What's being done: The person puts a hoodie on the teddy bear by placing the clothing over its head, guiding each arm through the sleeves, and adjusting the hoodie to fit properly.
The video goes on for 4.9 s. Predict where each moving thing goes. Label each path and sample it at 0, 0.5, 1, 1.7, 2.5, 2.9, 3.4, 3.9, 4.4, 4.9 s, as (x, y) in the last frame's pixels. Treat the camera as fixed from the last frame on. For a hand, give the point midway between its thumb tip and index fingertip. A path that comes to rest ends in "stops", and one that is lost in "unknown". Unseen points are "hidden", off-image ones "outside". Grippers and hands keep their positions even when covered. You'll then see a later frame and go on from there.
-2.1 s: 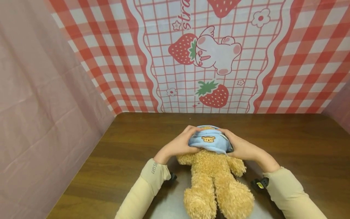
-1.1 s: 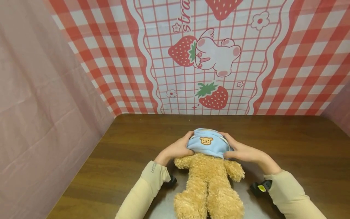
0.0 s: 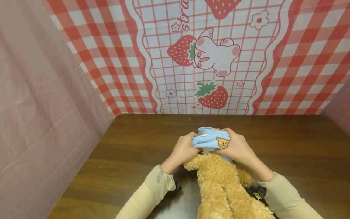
tan teddy bear: (218, 172) (223, 164) (220, 171) (220, 171) (212, 165) (211, 166) (203, 173) (204, 175) (210, 181) (212, 182)
light blue hoodie with bear patch: (212, 140) (215, 137) (211, 141) (212, 140) (211, 134) (211, 135) (213, 147) (214, 150) (220, 154) (222, 154)
left hand: (203, 143) (203, 150) (205, 141) (207, 139) (203, 131) (202, 130) (207, 136) (214, 138) (213, 142) (206, 139)
right hand: (218, 140) (222, 133) (218, 137) (224, 138) (229, 137) (226, 138) (229, 140) (224, 141) (225, 139) (226, 135)

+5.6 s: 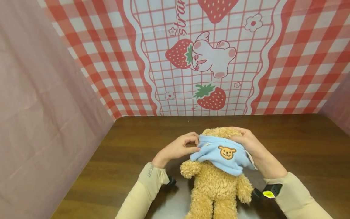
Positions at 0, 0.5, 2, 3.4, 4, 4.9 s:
tan teddy bear: (215, 181) (211, 181) (205, 178) (226, 172) (217, 176) (219, 179)
light blue hoodie with bear patch: (222, 154) (221, 154) (203, 151) (210, 151) (205, 151) (205, 154)
left hand: (201, 149) (205, 140) (206, 132) (211, 136) (202, 135) (209, 134)
right hand: (228, 135) (227, 134) (220, 141) (228, 135) (223, 146) (220, 146)

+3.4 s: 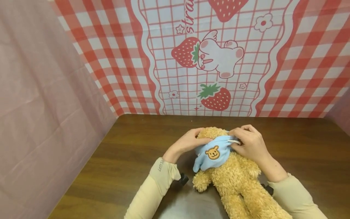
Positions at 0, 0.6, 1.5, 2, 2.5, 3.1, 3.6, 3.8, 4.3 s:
tan teddy bear: (230, 174) (220, 178) (222, 181) (224, 183) (223, 183) (215, 189) (220, 181) (220, 181) (217, 181)
light blue hoodie with bear patch: (214, 153) (208, 152) (209, 155) (208, 160) (204, 165) (200, 169) (206, 165) stops
left hand: (215, 137) (206, 136) (213, 135) (215, 138) (213, 138) (216, 147) (211, 135) (210, 135) (209, 133)
right hand: (233, 136) (227, 148) (224, 148) (219, 155) (218, 157) (209, 161) (222, 157) (226, 152) (230, 160)

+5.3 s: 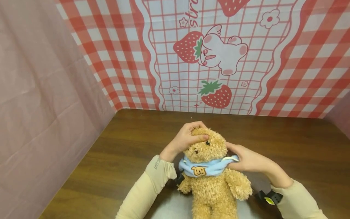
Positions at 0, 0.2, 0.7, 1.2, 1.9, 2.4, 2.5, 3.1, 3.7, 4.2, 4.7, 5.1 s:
tan teddy bear: (211, 184) (209, 183) (210, 172) (217, 157) (220, 158) (220, 156) (220, 156) (223, 154) stops
light blue hoodie with bear patch: (206, 168) (205, 166) (204, 155) (214, 139) (216, 138) (216, 139) (217, 139) (221, 137) (218, 130) (218, 132) (219, 137) (220, 135)
left hand: (211, 134) (210, 133) (205, 128) (197, 137) (206, 139) (207, 140) (209, 140) (220, 145) (222, 139) (224, 140) (216, 141) (212, 140)
right hand: (226, 158) (223, 149) (222, 144) (232, 136) (233, 141) (231, 140) (233, 139) (229, 140) (230, 137) (227, 137) (231, 144) (236, 149)

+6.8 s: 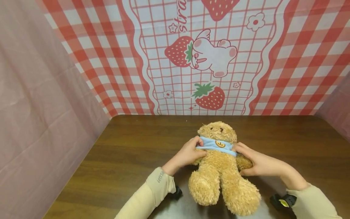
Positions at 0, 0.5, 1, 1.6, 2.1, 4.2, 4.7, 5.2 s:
tan teddy bear: (219, 161) (222, 166) (220, 161) (216, 151) (214, 156) (218, 149) (218, 149) (245, 133)
light blue hoodie with bear patch: (217, 146) (217, 149) (217, 145) (214, 139) (212, 142) (213, 133) (211, 132) (244, 119)
left hand: (208, 150) (204, 159) (205, 148) (198, 139) (196, 149) (201, 143) (204, 145) (216, 158)
right hand: (237, 163) (240, 162) (238, 158) (234, 150) (234, 153) unknown

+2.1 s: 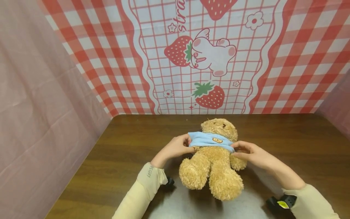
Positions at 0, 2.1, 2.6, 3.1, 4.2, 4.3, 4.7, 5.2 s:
tan teddy bear: (214, 155) (218, 147) (218, 147) (244, 132) (219, 153) stops
light blue hoodie with bear patch: (212, 141) (212, 132) (211, 130) (244, 118) (216, 139) (215, 139) (216, 142) (208, 139)
left hand: (196, 148) (201, 142) (204, 144) (216, 156) (211, 151) (211, 152) (208, 151) (208, 147)

